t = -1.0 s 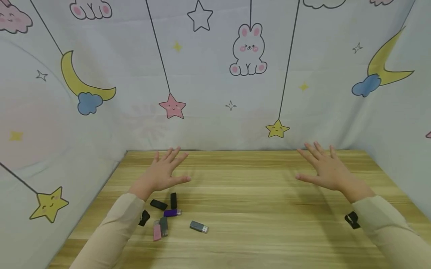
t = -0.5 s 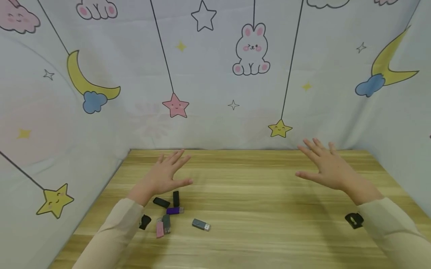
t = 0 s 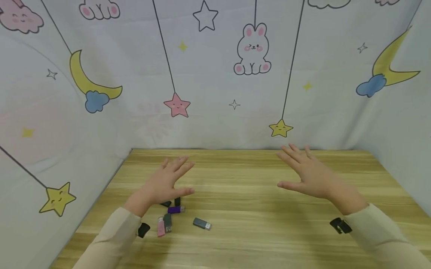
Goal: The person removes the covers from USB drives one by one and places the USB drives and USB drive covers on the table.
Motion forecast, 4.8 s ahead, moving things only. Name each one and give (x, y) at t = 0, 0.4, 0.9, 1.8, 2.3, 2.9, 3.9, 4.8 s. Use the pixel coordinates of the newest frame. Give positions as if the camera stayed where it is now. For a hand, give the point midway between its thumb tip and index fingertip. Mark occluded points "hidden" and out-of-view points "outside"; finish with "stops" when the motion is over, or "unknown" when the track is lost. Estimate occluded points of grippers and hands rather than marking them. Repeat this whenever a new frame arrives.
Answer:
right hand: (272, 167) (254, 176) (231, 189) (211, 204) (207, 207) (203, 213) (201, 219) (201, 222)

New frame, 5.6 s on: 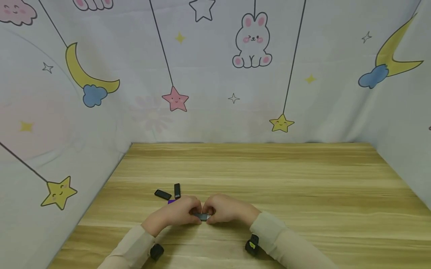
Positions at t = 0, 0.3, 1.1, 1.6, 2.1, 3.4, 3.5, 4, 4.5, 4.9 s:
gray USB drive: (202, 217) (203, 217) (204, 210) (205, 201) (204, 195) (211, 201) (213, 202) (216, 209) (219, 217) (223, 221)
clear plastic USB cap: hidden hidden (210, 207) (210, 199) (209, 191) (211, 193) (212, 194) (213, 201) hidden hidden
left hand: (197, 217) (198, 217) (200, 212) (201, 205) (203, 199) (206, 204) (206, 203) (209, 201) (216, 210) (219, 220)
right hand: (203, 217) (204, 216) (205, 207) (205, 200) (204, 195) (207, 197) (208, 199) (210, 205) (213, 216) (219, 222)

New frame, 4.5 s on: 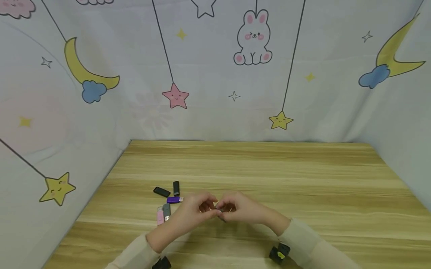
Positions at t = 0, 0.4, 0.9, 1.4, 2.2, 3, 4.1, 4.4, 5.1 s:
gray USB drive: (220, 214) (224, 217) (229, 227) (232, 229) (235, 230) (238, 231) (267, 194) (280, 179) (302, 152)
clear plastic USB cap: hidden hidden hidden hidden hidden hidden (254, 189) (267, 174) (282, 149)
left hand: (216, 207) (220, 216) (224, 226) (225, 227) (229, 229) (230, 227) (252, 189) (261, 174) (279, 149)
right hand: (214, 213) (219, 219) (225, 227) (225, 229) (230, 231) (232, 228) (263, 194) (275, 179) (296, 150)

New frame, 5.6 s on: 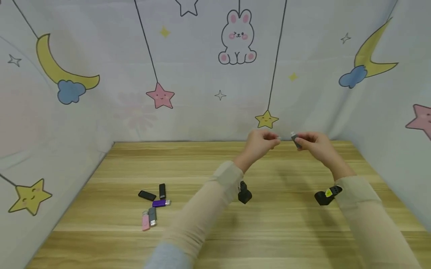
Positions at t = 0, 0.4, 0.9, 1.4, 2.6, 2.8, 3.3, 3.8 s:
gray USB drive: (296, 140) (299, 140) (304, 148) (307, 158) (307, 177) stops
clear plastic USB cap: (279, 139) (283, 141) (288, 152) (293, 163) hidden hidden hidden (295, 175)
left hand: (275, 140) (279, 142) (284, 151) (288, 164) (288, 176) stops
right hand: (289, 137) (292, 136) (298, 144) (301, 155) (300, 173) stops

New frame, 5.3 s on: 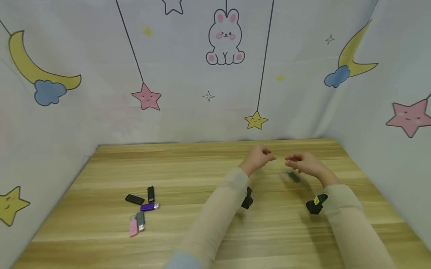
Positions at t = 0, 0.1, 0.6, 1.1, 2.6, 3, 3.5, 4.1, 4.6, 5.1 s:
left hand: (269, 154) (265, 150) (236, 141) (208, 148) (142, 192) (135, 200) (131, 209) (131, 214) (132, 218) (132, 222)
right hand: (279, 160) (277, 158) (255, 151) (224, 156) (154, 197) (142, 209) (135, 218) (133, 224) (131, 228) (131, 231)

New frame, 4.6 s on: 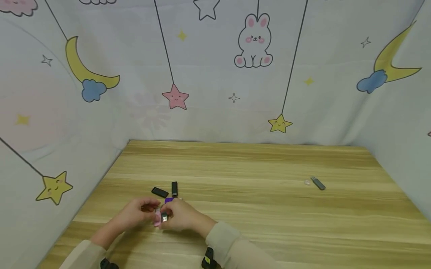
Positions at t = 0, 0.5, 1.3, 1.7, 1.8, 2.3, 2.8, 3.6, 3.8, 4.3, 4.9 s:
pink USB drive: (158, 219) (158, 220) (160, 222) (160, 225) (161, 226) (162, 227) (163, 227) (176, 208) (181, 202) (202, 196) (221, 201)
left hand: (158, 209) (158, 213) (159, 218) (157, 222) (157, 223) (156, 226) (156, 227) (169, 209) (174, 204) (193, 198) (212, 203)
right hand: (157, 219) (157, 221) (157, 225) (159, 227) (159, 227) (161, 228) (162, 227) (169, 209) (174, 204) (193, 199) (211, 203)

